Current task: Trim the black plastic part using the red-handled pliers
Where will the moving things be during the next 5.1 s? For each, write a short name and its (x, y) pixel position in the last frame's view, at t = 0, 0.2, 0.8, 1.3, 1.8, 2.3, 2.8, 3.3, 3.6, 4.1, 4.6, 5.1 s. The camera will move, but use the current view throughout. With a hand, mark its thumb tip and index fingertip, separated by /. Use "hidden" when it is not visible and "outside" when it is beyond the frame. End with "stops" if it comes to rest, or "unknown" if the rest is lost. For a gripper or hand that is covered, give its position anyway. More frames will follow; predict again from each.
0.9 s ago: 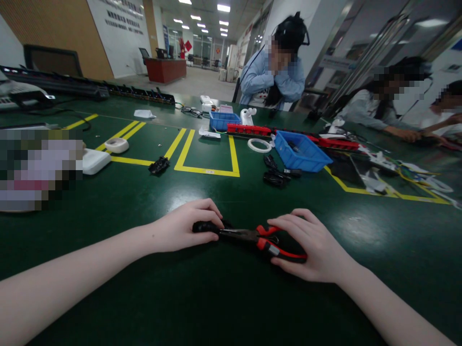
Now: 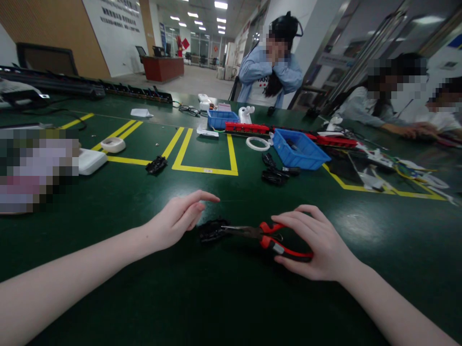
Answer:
red-handled needle-nose pliers: (264, 235) (264, 235) (265, 237) (263, 238) (261, 240) (260, 240) (264, 238) (265, 237) (265, 237) (270, 234) (333, 189) (310, 196)
left hand: (205, 201)/(217, 201) (210, 211)/(212, 219) (215, 235)/(218, 233) (213, 230)/(220, 234) (213, 235)/(219, 234) (213, 235)/(220, 234) (213, 239)/(227, 234) (209, 255)/(232, 234) (213, 260)/(230, 236) (216, 260)/(227, 234) (217, 255)/(225, 229) (216, 259)/(228, 232)
right hand: (277, 252)/(272, 219) (277, 252)/(271, 219) (279, 253)/(273, 220) (277, 254)/(271, 222) (274, 258)/(268, 224) (273, 258)/(268, 225) (278, 256)/(274, 224) (280, 254)/(274, 222) (279, 255)/(273, 223) (284, 251)/(278, 218) (336, 207)/(312, 186) (316, 216)/(291, 196)

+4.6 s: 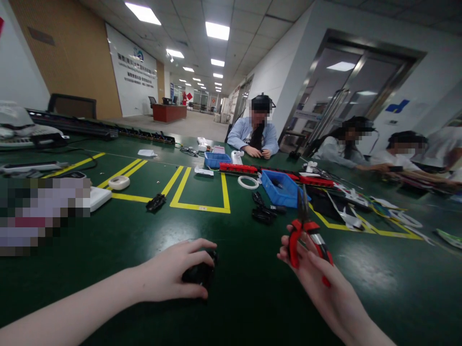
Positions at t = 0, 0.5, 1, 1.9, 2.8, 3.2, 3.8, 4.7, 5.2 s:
red-handled needle-nose pliers: (304, 231) (288, 236) (264, 270) (261, 277) (258, 283) (258, 279) (255, 281) (252, 285) (252, 285)
left hand: (206, 300)/(215, 270) (205, 304)/(217, 273) (208, 284)/(216, 262) (204, 294)/(209, 272) (202, 293)/(211, 273) (201, 284)/(209, 270) (204, 280)/(211, 274) (202, 286)/(214, 281) (208, 279)/(214, 279)
right hand: (308, 248)/(288, 227) (294, 256)/(273, 236) (272, 277)/(261, 256) (257, 287)/(257, 264) (252, 298)/(253, 268) (253, 294)/(254, 265) (250, 297)/(250, 266) (248, 299)/(249, 274) (248, 299)/(249, 274)

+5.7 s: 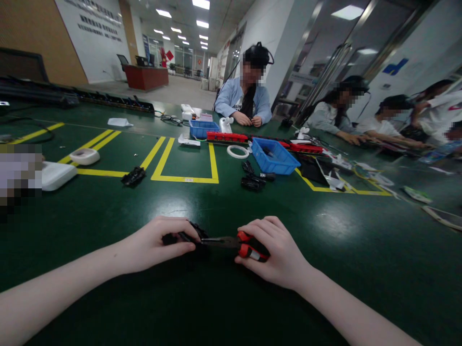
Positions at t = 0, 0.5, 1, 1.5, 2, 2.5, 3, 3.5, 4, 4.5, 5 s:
left hand: (194, 244)/(201, 245) (194, 246)/(201, 246) (194, 247)/(201, 247) (194, 246)/(200, 246) (194, 247)/(201, 247) (195, 255)/(199, 248) (193, 254)/(199, 248) (191, 256)/(197, 246) (191, 241)/(195, 236) (189, 238)/(195, 236) (190, 244)/(196, 240)
right hand: (237, 258)/(238, 234) (237, 259)/(237, 235) (235, 260)/(236, 236) (235, 260)/(237, 236) (235, 259)/(236, 237) (236, 256)/(232, 233) (239, 254)/(233, 230) (240, 254)/(234, 229) (239, 247)/(234, 225) (240, 245)/(235, 223) (237, 248)/(231, 225)

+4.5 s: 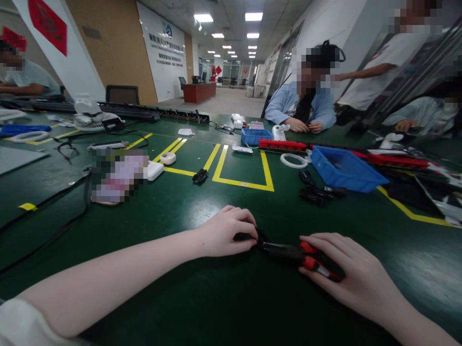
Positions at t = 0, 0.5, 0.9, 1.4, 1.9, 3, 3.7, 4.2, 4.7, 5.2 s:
left hand: (254, 242)/(258, 241) (253, 248)/(258, 246) (254, 250)/(257, 249) (254, 250)/(256, 249) (256, 251)/(259, 250) (253, 251)/(257, 250) (255, 256)/(262, 250) (257, 251)/(258, 251) (256, 248)/(259, 248) (254, 248)/(259, 250)

